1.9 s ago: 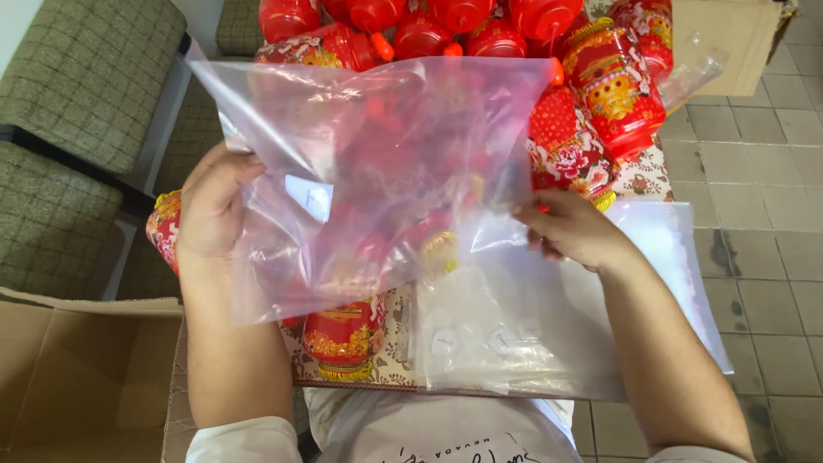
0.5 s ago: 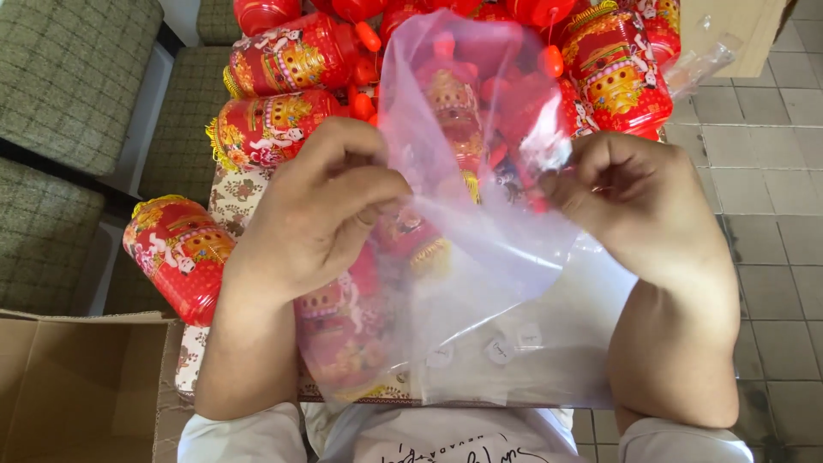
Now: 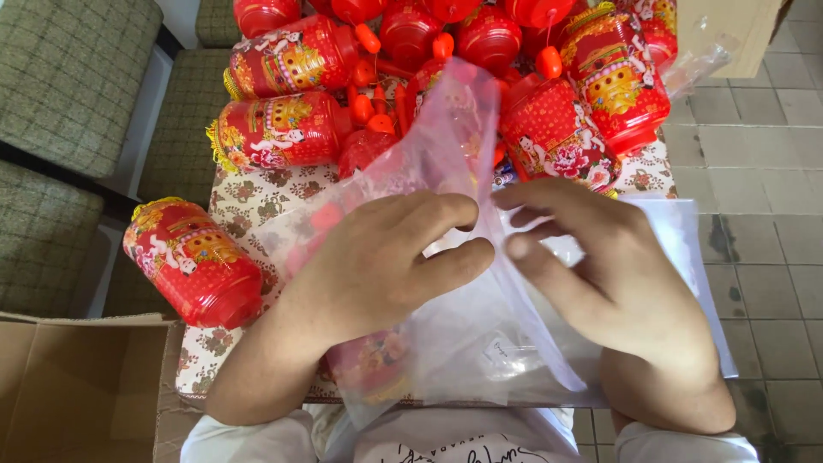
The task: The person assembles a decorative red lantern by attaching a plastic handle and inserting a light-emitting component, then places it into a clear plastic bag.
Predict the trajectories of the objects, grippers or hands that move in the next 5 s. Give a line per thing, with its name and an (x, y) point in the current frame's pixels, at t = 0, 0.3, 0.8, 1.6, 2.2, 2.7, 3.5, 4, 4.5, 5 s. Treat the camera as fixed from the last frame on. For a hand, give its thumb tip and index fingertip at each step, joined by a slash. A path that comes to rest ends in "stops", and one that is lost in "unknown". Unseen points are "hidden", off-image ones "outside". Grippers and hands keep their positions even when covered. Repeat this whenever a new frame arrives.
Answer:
clear plastic bag: (418, 251) (415, 243) (426, 249) (424, 273) (482, 257) (494, 294) (512, 203) (458, 214) (427, 206) (387, 207)
left hand: (481, 259)/(472, 223) (482, 263)/(485, 254) (467, 253)/(455, 242) (506, 310)/(528, 268) (397, 178)/(420, 168) (438, 193)/(461, 175) (448, 320)/(457, 160) (393, 176)/(407, 201) (331, 145)/(322, 169) (292, 147)/(298, 156)
right hand: (512, 253)/(503, 199) (503, 233)/(519, 240) (558, 205)/(538, 218) (480, 273)/(451, 201) (540, 249)/(468, 235) (489, 274)/(416, 247) (574, 164)/(423, 152) (505, 194)/(428, 229) (610, 278)/(604, 291) (419, 354)/(388, 280)

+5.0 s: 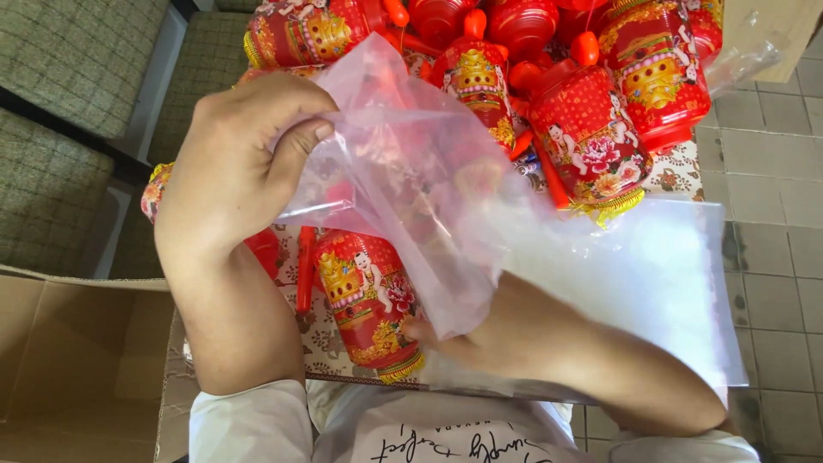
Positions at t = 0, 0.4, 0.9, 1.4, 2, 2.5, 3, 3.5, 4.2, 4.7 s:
clear plastic bag: (418, 186) (436, 215) (420, 241) (432, 227) (403, 271) (275, 333) (310, 272) (371, 247) (364, 234) (367, 265)
red toy lantern with handle: (369, 302) (369, 302) (369, 302) (369, 302) (369, 302) (369, 302) (384, 339) (510, 355) (518, 450) (486, 356)
left hand: (324, 115)/(329, 125) (347, 152)/(362, 152) (426, 223)/(428, 173) (484, 444)/(464, 330) (460, 369)/(414, 335) (194, 321)/(195, 325) (294, 335)/(289, 336) (324, 318)/(320, 319) (345, 304)/(342, 292) (353, 338)/(368, 332)
right hand: (436, 339)/(408, 262) (440, 381)/(443, 361) (513, 327)/(510, 302) (494, 365)/(494, 338) (449, 358)/(434, 322) (405, 410)/(403, 394) (377, 427)/(386, 317) (558, 441)/(624, 323) (560, 450)/(476, 346) (520, 395)/(458, 312)

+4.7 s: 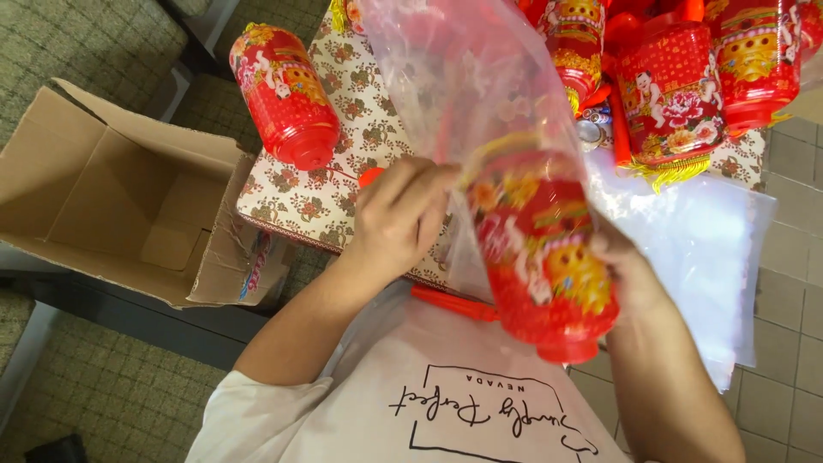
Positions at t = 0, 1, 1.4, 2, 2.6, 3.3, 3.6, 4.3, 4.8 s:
clear plastic bag: (476, 103) (445, 107) (469, 126) (457, 155) (453, 149) (480, 162) (469, 162) (668, 114) (686, 129)
red toy lantern with handle: (540, 247) (506, 141) (502, 121) (434, 149) (442, 145) (450, 166) (450, 156) (515, 171) (644, 192)
left hand: (439, 177)/(454, 173) (494, 266)/(500, 260) (517, 296)/(508, 294) (484, 253)/(494, 251) (489, 249)/(500, 247) (533, 302)/(536, 286) (537, 282)/(543, 265) unknown
right hand: (593, 246)/(528, 195) (578, 194)/(573, 130) (529, 213)/(572, 117) (565, 273)/(541, 262) (506, 302)/(477, 297) (550, 238)/(564, 196) (616, 283)/(575, 262) (796, 144)/(761, 169) outside

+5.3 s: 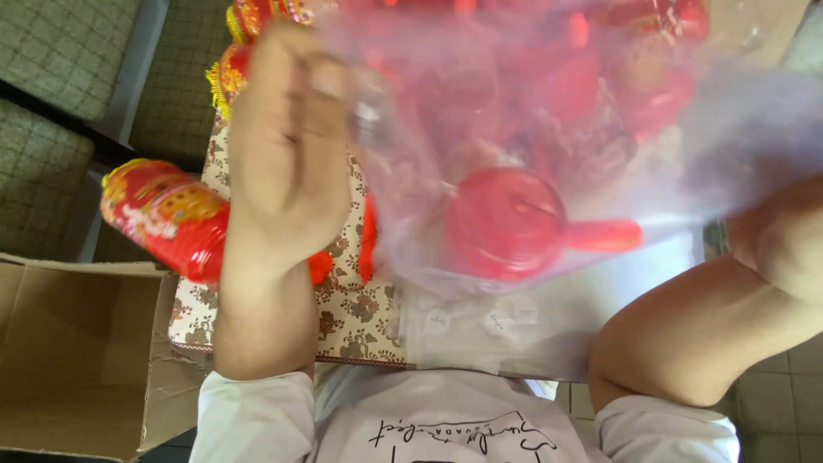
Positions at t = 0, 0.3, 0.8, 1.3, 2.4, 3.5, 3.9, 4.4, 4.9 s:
clear plastic bag: (540, 148) (497, 138) (495, 134) (505, 141) (508, 170) (510, 157) (506, 154) (514, 129) (511, 167)
red toy lantern with handle: (505, 225) (462, 219) (464, 215) (477, 227) (484, 236) (493, 237) (493, 231) (500, 231) (491, 258)
red toy lantern with handle: (170, 219) (170, 219) (170, 219) (170, 219) (152, 237) (321, 190) stops
left hand: (325, 74)/(348, 69) (299, 49)/(312, 63) (386, 180)/(378, 162) (348, 217)/(326, 191) (341, 240)/(338, 222) (291, 201)/(270, 170) (267, 179)/(215, 145) (404, 135)/(415, 127) (345, 152)/(357, 174)
right hand: (760, 125)/(739, 103) (585, 204)/(579, 189) (583, 160)/(584, 149) (593, 173)/(594, 170) (607, 117)/(606, 128) (621, 111)/(624, 110) (625, 92)/(636, 86) (639, 123)/(652, 94) (638, 207)/(620, 198)

